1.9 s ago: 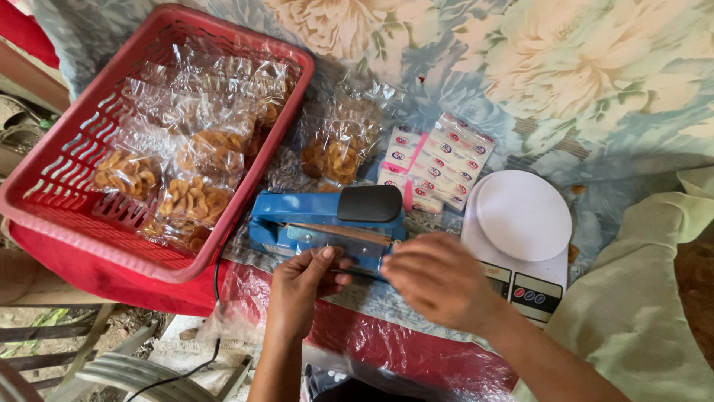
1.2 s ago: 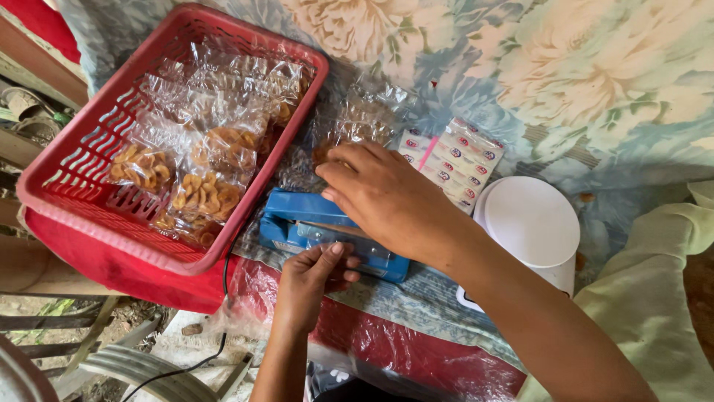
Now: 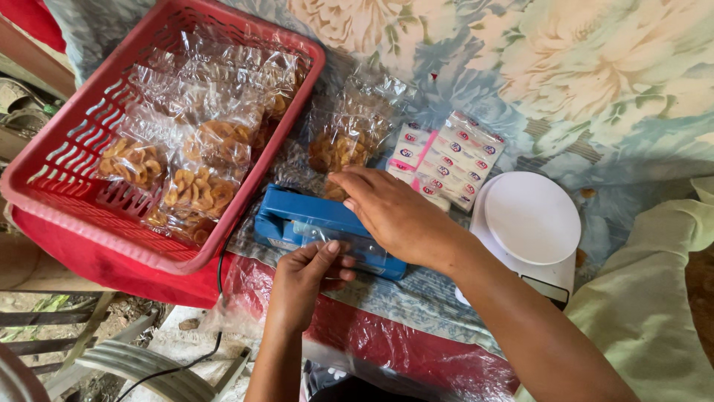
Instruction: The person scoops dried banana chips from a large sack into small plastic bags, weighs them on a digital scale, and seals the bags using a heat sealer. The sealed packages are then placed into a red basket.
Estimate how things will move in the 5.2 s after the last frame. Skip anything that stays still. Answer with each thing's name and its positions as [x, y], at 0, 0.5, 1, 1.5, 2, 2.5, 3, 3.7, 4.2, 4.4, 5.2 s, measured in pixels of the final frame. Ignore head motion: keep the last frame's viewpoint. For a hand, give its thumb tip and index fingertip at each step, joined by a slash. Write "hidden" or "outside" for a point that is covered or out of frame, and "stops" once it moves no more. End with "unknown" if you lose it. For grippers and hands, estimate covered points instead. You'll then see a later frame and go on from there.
right hand: [350, 206]/[337, 178] [350, 207]/[338, 176] [350, 207]/[338, 175] [349, 207]/[337, 174] [347, 207]/[336, 177] [332, 186]/[335, 162] [394, 269]/[401, 206] [381, 247]/[374, 229] [384, 271]/[372, 260] [385, 271]/[372, 259] [358, 160]/[348, 141]

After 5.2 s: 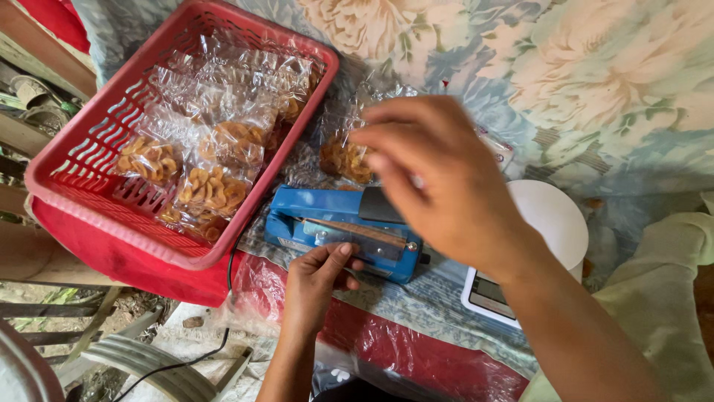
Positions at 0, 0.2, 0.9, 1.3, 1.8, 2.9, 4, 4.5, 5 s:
right hand: [376, 161]/[366, 143] [305, 181]/[300, 144] [340, 195]/[338, 169] [347, 196]/[344, 168] [350, 188]/[349, 164] [351, 189]/[349, 168] [334, 169]/[338, 155] [433, 193]/[439, 157] [389, 250]/[387, 233]

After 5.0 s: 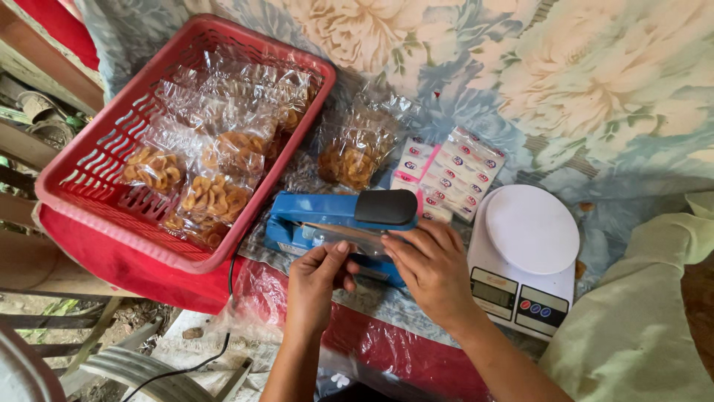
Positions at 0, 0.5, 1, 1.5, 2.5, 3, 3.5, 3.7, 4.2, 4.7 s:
clear bag of banana chips: [355, 239] [358, 239] [357, 242] [352, 244] [348, 209] stops
right hand: [390, 256]/[388, 239] [395, 246]/[391, 228] [389, 181]/[374, 163] [341, 203]/[331, 179] [372, 217]/[346, 194] stops

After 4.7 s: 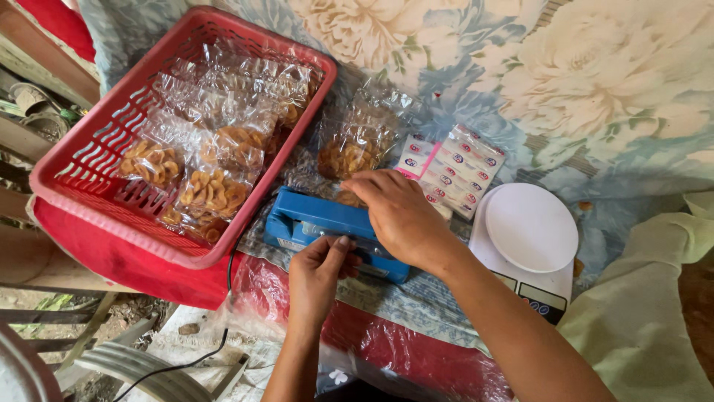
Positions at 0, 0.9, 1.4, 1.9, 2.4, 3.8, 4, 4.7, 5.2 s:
clear bag of banana chips: [349, 199] [357, 232] [356, 230] [373, 230] [506, 216] [499, 238] [499, 238] [484, 238] [485, 237]
left hand: [343, 238]/[355, 248] [340, 237]/[352, 247] [340, 233]/[352, 244] [346, 236]/[362, 246] [487, 277]/[466, 225] [480, 224]/[497, 222] [477, 224]/[494, 219] [465, 228]/[480, 228] [466, 229]/[482, 221]
right hand: [376, 209]/[348, 184] [382, 152]/[372, 123] [365, 264]/[371, 221] [398, 217]/[395, 205] [562, 191]/[551, 192] [525, 243]/[520, 231] [521, 243]/[517, 228] [500, 247]/[501, 234] [501, 246]/[500, 229]

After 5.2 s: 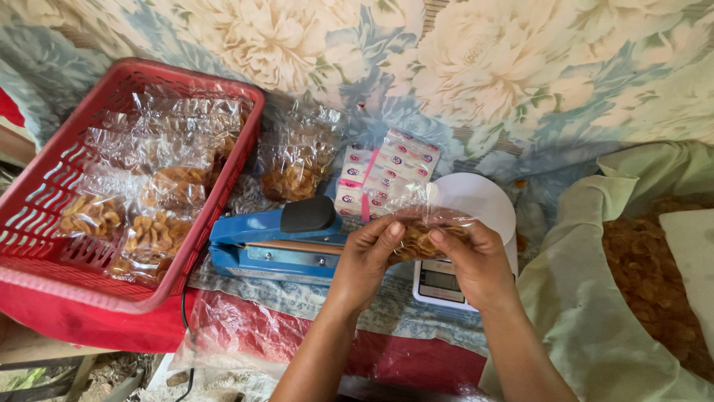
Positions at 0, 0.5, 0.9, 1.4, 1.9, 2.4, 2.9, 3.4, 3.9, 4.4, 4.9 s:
clear bag of banana chips: [421, 230] [421, 230] [418, 231] [419, 232] [415, 232] [339, 230] [101, 185] [91, 205] [90, 219] [85, 232] [85, 232]
left hand: [398, 226]/[415, 216] [405, 234]/[415, 222] [386, 221]/[413, 217] [382, 226]/[409, 214] [400, 235]/[410, 220] [297, 246]/[308, 232] [45, 173]/[60, 178] [64, 177]/[62, 172] [92, 217]/[71, 202] [328, 355]/[341, 321] [410, 246]/[410, 226]
right hand: [438, 235]/[435, 220] [432, 235]/[429, 223] [440, 228]/[429, 222] [449, 223]/[433, 215] [430, 238]/[428, 224] [469, 216]/[428, 198] [431, 203]/[404, 200] [413, 201]/[395, 203] [406, 192]/[403, 186] [396, 203]/[394, 192] [385, 205]/[385, 189]

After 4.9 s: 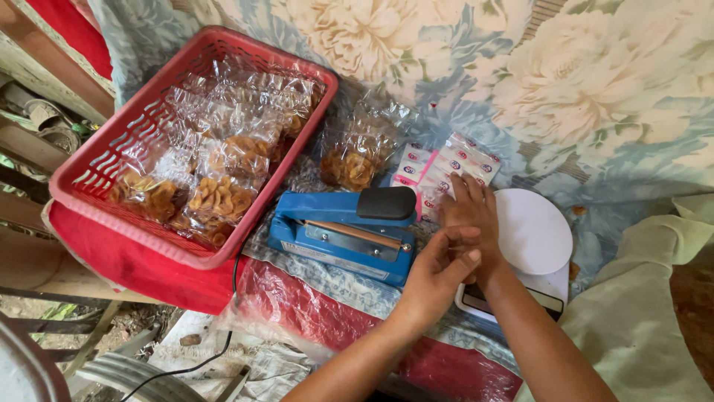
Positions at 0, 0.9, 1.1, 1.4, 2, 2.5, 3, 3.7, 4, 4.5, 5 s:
empty clear plastic bag: hidden [468, 204] [529, 192] [548, 214] [554, 265] [550, 287] [549, 267] [548, 258] [547, 261] [553, 261] [562, 253]
left hand: [476, 256]/[476, 236] [465, 252]/[464, 237] [487, 241]/[484, 224] [516, 215]/[522, 209] [551, 258]/[552, 258] [554, 259]/[550, 256] [548, 243]/[540, 232] [539, 247]/[535, 234] [543, 250]/[538, 252] [544, 251]/[542, 252] [562, 257]/[549, 228]
right hand: [442, 210]/[445, 194] [479, 207]/[477, 202] [548, 219]/[544, 214] [560, 263]/[566, 244] [578, 266]/[570, 268] [573, 263]/[580, 240] [562, 261]/[569, 245] [569, 262]/[571, 251] [566, 261]/[566, 253] [559, 266]/[568, 236] [578, 265]/[593, 242]

